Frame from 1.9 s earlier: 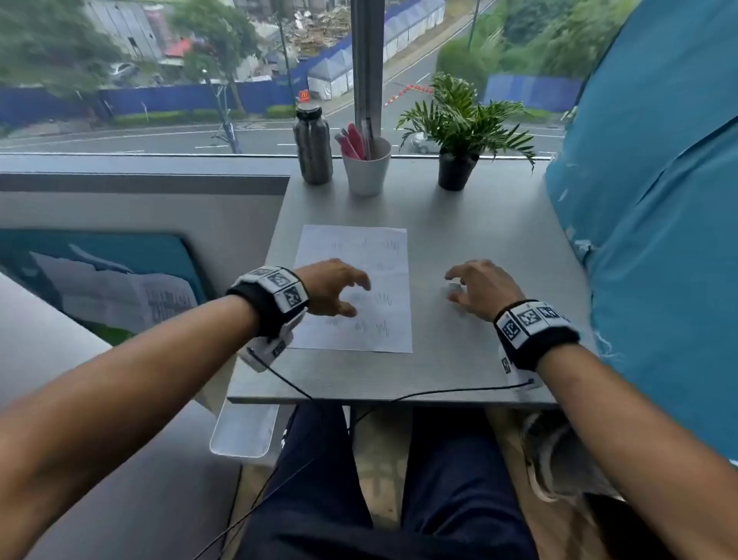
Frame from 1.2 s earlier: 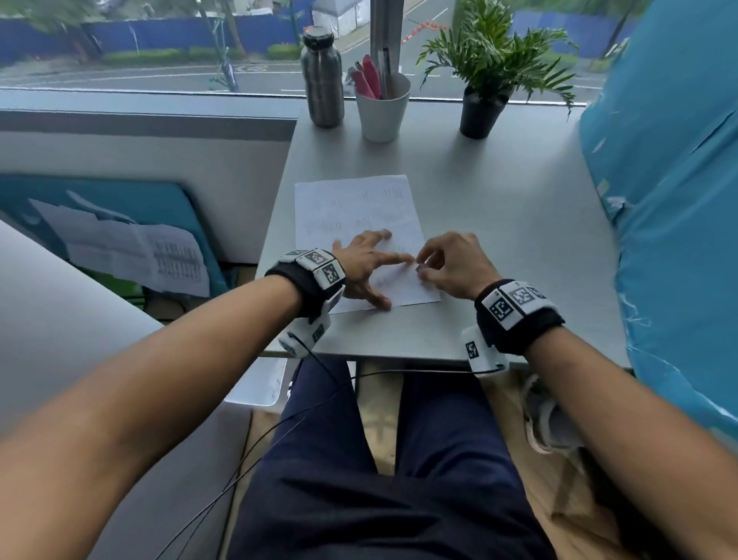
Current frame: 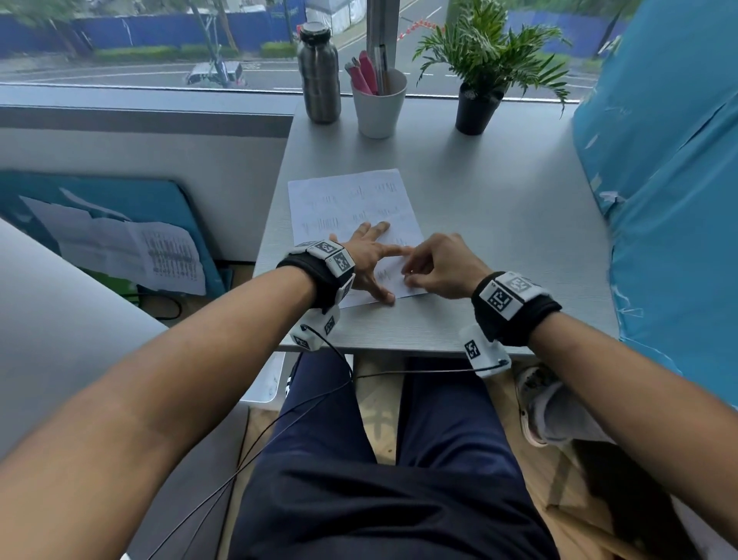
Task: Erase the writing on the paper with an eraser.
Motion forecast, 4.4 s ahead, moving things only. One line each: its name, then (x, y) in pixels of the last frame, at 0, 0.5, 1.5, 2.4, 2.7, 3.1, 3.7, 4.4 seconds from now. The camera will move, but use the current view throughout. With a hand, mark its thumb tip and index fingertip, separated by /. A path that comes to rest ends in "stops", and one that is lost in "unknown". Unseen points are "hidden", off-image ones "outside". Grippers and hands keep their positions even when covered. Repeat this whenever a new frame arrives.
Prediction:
white paper sheet with pencil writing: (357, 236) (359, 235) (345, 260) stops
right hand: (410, 277)/(408, 270) (415, 273)/(413, 268) (414, 267)/(418, 264) (417, 263)/(421, 260) (418, 262)/(421, 259) (418, 264)/(422, 262) (420, 254)/(423, 254) (417, 254)/(420, 254)

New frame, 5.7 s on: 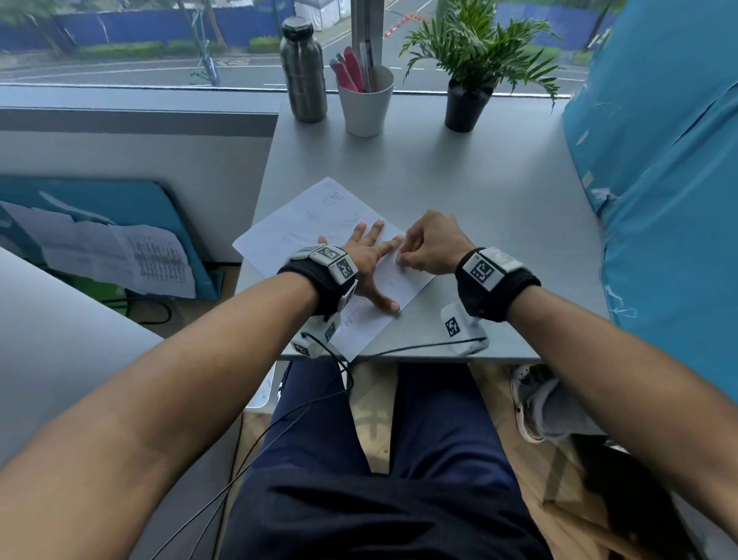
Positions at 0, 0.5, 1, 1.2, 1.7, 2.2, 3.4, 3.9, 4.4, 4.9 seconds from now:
left hand: (397, 315)/(399, 236) (399, 314)/(399, 235) (399, 314)/(400, 234) (401, 314)/(401, 234) (402, 313)/(402, 233) (402, 312)/(400, 234) (380, 328)/(397, 243) (383, 330)/(397, 244) (387, 329)/(399, 241) (391, 329)/(399, 240)
right hand: (401, 259)/(404, 257) (398, 271)/(399, 268) (403, 269)/(404, 266) (409, 264)/(411, 261) (403, 264)/(404, 262) (396, 261)/(398, 261) (398, 274)/(398, 270) (391, 283)/(390, 283) (395, 284)/(393, 283) (388, 287)/(389, 288)

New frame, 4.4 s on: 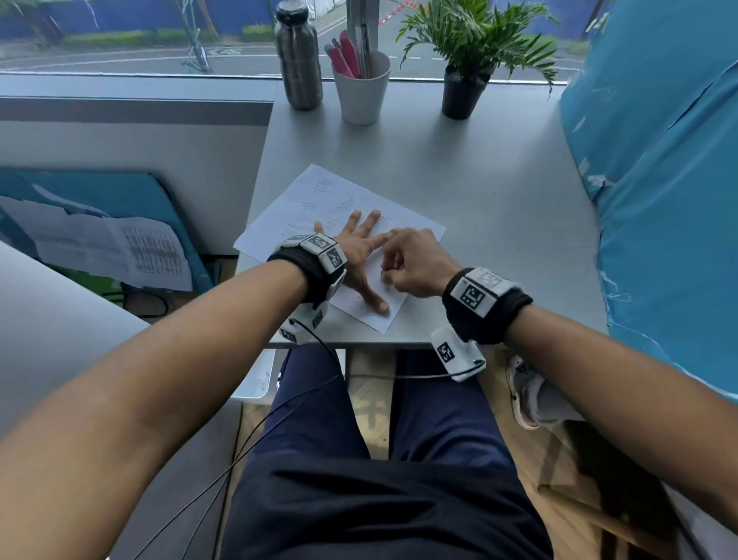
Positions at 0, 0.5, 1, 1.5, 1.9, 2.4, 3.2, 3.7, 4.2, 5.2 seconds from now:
white paper sheet with pencil writing: (341, 244) (342, 244) (341, 243) (343, 242) (356, 222) stops
left hand: (386, 316)/(397, 229) (389, 316)/(396, 228) (389, 315)/(396, 229) (390, 314)/(395, 226) (385, 296)/(387, 225) (382, 311)/(379, 226) (382, 310)/(380, 225) (381, 310)/(378, 225) (384, 311)/(382, 227) (379, 316)/(381, 227)
right hand: (393, 272)/(392, 270) (386, 275)/(387, 275) (385, 271)/(385, 274) (386, 266)/(384, 268) (409, 235)/(413, 234) (388, 256)/(388, 255) (381, 274)/(382, 272) (375, 279)/(374, 279) stops

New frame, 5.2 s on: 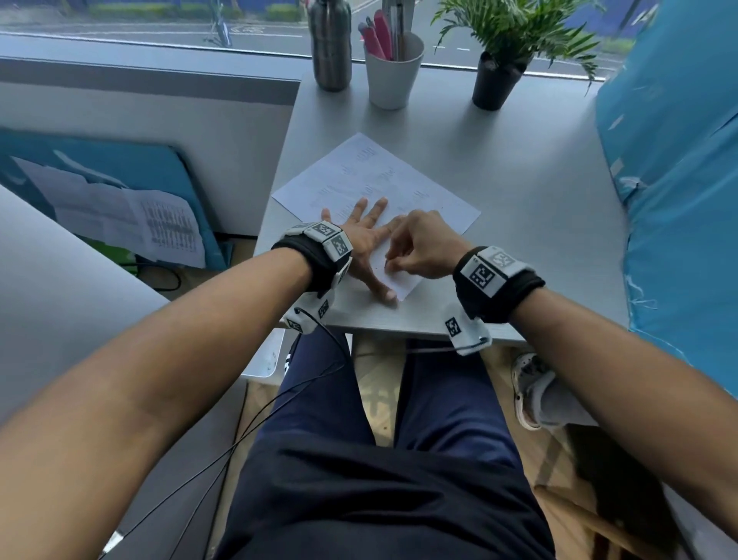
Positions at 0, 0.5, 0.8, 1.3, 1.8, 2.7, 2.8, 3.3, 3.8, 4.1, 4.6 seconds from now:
small white eraser: hidden hidden hidden (444, 227) (446, 230) (456, 219) (457, 221) (459, 220) hidden hidden hidden
left hand: (397, 304)/(404, 215) (389, 310)/(404, 214) (388, 310)/(404, 214) (403, 280)/(402, 217) (396, 317)/(422, 279) (425, 246)/(423, 196) (440, 287)/(460, 243) (421, 239)/(424, 176) (424, 246)/(425, 180) stops
right hand: (391, 266)/(390, 263) (394, 260)/(392, 261) (393, 257)/(390, 257) (443, 231)/(445, 229) (442, 234)/(443, 228) (457, 222)/(453, 216) (457, 221)/(452, 216) (459, 223)/(456, 218) (428, 197)/(433, 202) stops

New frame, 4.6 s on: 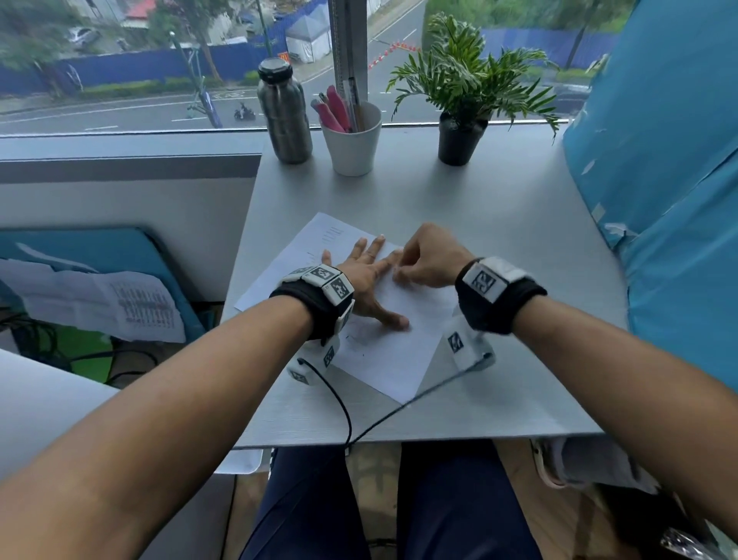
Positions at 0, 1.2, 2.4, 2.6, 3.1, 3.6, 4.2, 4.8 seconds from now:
left hand: (407, 328)/(398, 248) (407, 325)/(388, 240) (408, 326)/(389, 241) (408, 326)/(390, 241) (409, 322)/(385, 240) (407, 268)/(387, 213) (400, 341)/(389, 251) (394, 352)/(389, 249)
right hand: (402, 269)/(407, 271) (391, 268)/(393, 266) (410, 249)/(415, 249) (406, 261)/(411, 261) (456, 273)/(454, 271) (456, 275)/(455, 273) (409, 264)/(410, 262) (386, 298)/(393, 302)

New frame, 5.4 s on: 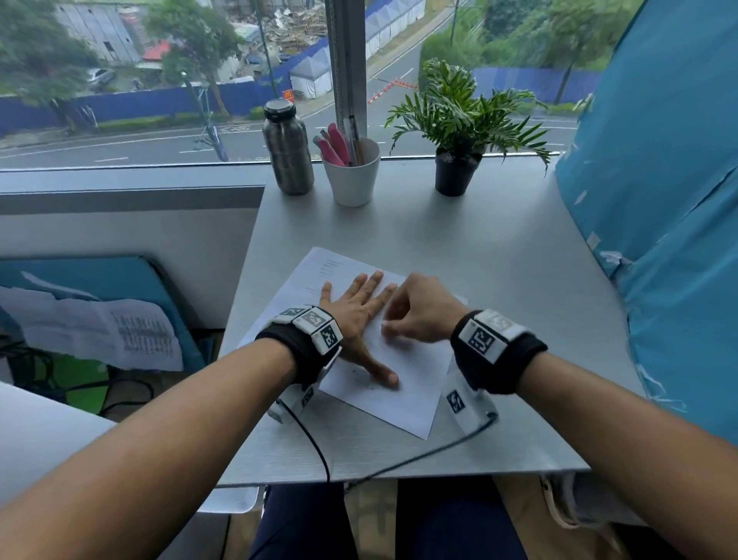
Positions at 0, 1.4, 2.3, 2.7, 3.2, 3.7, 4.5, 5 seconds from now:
small white eraser: hidden hidden hidden hidden (436, 306) (435, 305) (394, 322) hidden
left hand: (394, 383)/(392, 281) (403, 384)/(386, 278) (404, 383)/(383, 275) (404, 385)/(385, 277) (401, 345)/(385, 279) (404, 374)/(422, 324) (372, 405)/(377, 310) (374, 406)/(377, 309)
right hand: (389, 325)/(392, 324) (390, 311)/(394, 309) (381, 327)/(386, 327) (394, 315)/(396, 311) (434, 313)/(438, 311) (433, 310)/(436, 305) (398, 324)/(396, 319) (386, 350)/(385, 347)

